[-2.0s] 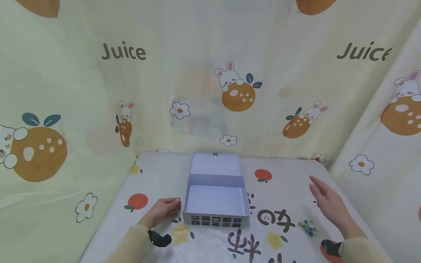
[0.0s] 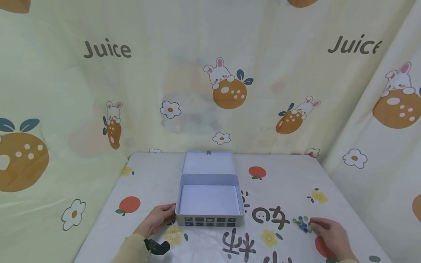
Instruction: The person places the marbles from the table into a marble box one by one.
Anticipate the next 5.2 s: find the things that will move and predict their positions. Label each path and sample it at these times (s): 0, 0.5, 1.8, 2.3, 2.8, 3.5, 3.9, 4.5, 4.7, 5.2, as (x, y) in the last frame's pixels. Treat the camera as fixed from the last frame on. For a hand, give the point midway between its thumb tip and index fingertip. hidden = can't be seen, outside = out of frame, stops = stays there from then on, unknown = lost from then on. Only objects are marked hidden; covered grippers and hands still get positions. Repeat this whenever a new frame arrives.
reddish-brown glass marble: (310, 224) (296, 200) (215, 201) stops
pale green glass marble: hidden hidden hidden hidden (304, 216) (303, 202) (264, 187) (222, 184) (219, 204) (219, 204)
right hand: (314, 219) (299, 198) (229, 177) (300, 193) (306, 214) (305, 197) (268, 183) (227, 177) (229, 175) (259, 175)

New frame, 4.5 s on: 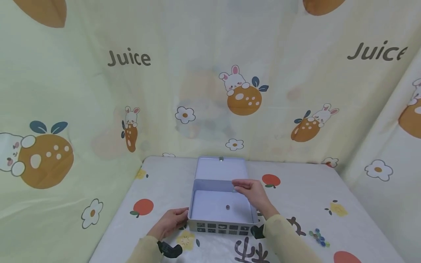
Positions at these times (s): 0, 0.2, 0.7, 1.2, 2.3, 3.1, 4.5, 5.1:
pale green glass marble: (234, 191) (233, 210) stops
yellow-green glass marble: hidden hidden hidden hidden hidden (329, 244) (237, 190) (217, 204)
right hand: (240, 183) (242, 181) (273, 183) (319, 196) (328, 240) (329, 239) (244, 185) (248, 183)

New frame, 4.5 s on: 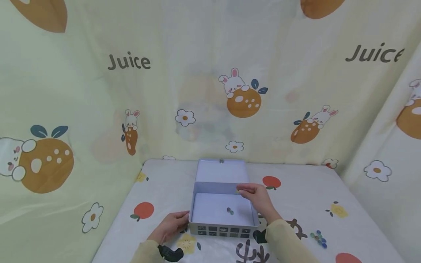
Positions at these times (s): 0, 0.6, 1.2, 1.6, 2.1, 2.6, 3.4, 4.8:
yellow-green glass marble: (238, 192) (244, 207) (251, 223) stops
blue glass marble: hidden hidden hidden hidden hidden hidden (321, 239) (283, 206)
right hand: (244, 187) (248, 185) (282, 194) (329, 215) (329, 227) (325, 235) (324, 235) (290, 199)

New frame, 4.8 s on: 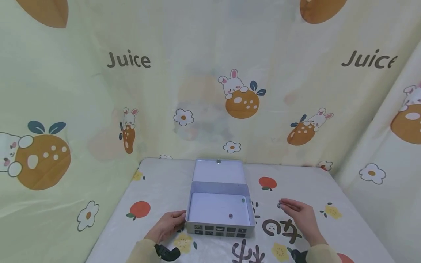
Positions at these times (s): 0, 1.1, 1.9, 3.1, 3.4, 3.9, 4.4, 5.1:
blue glass marble: (279, 206) (240, 213) stops
dark blue glass marble: (318, 246) (318, 246) (318, 246) (318, 244) (319, 244) (316, 214) (257, 193) (213, 195)
right hand: (285, 200) (245, 185) (305, 201) (319, 242) (319, 239) (318, 208) (262, 188) (243, 185)

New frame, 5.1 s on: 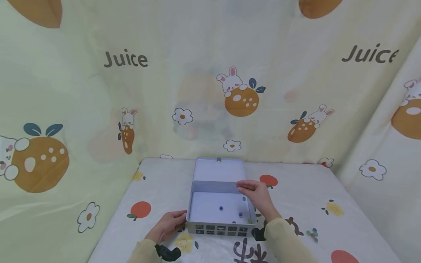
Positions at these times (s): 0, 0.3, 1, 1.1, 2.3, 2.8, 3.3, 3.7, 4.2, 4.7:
teal-blue glass marble: hidden hidden (315, 230) (315, 230) (314, 229) (317, 217) (283, 204) (243, 193) (206, 211) (206, 211)
right hand: (244, 184) (250, 184) (313, 196) (317, 199) (316, 223) (318, 210) (287, 195) (251, 185) (248, 185) (251, 183)

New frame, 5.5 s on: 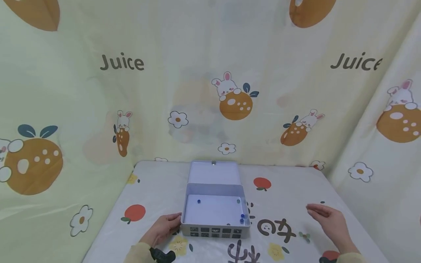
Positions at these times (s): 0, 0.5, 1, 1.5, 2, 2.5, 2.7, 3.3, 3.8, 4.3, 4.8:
green glass marble: (308, 235) (308, 235) (308, 235) (307, 234) (311, 220) (293, 204) (273, 197) (229, 189) (226, 212) stops
right hand: (310, 205) (316, 220) (312, 230) (311, 231) (316, 216) (298, 200) (279, 192) (236, 184) (236, 184) (256, 188) (309, 209)

